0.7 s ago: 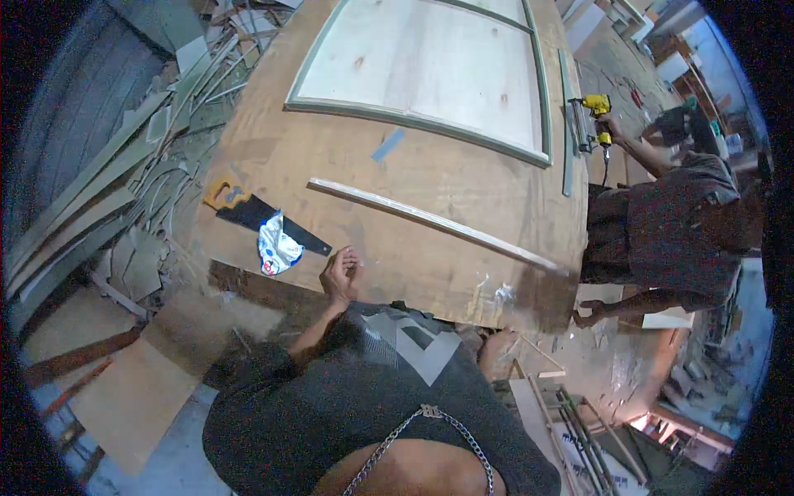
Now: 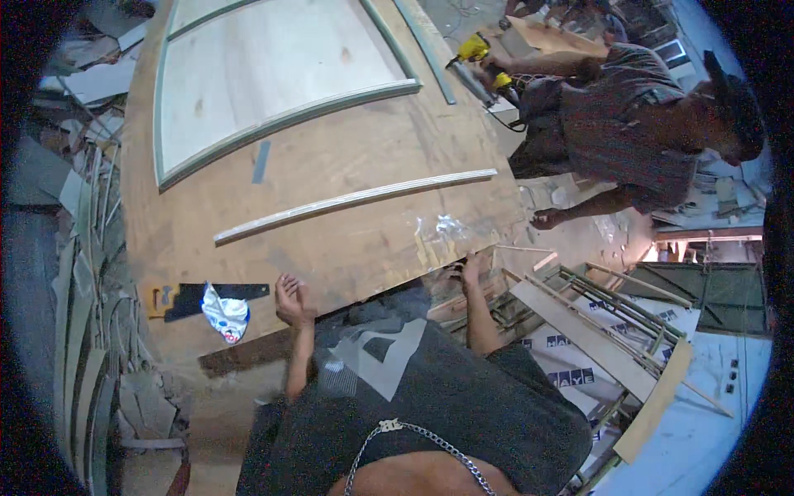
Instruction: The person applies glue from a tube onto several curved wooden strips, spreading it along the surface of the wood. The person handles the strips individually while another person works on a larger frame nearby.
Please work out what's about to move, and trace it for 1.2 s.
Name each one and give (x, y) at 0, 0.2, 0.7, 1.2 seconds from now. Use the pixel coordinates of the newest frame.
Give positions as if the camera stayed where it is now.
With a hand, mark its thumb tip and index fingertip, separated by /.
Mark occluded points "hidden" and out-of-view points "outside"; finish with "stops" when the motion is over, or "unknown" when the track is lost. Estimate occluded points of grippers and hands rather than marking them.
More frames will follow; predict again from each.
right hand: (473, 243)/(475, 240) (477, 244)/(473, 245) (453, 247)/(448, 247) (387, 328)/(390, 325)

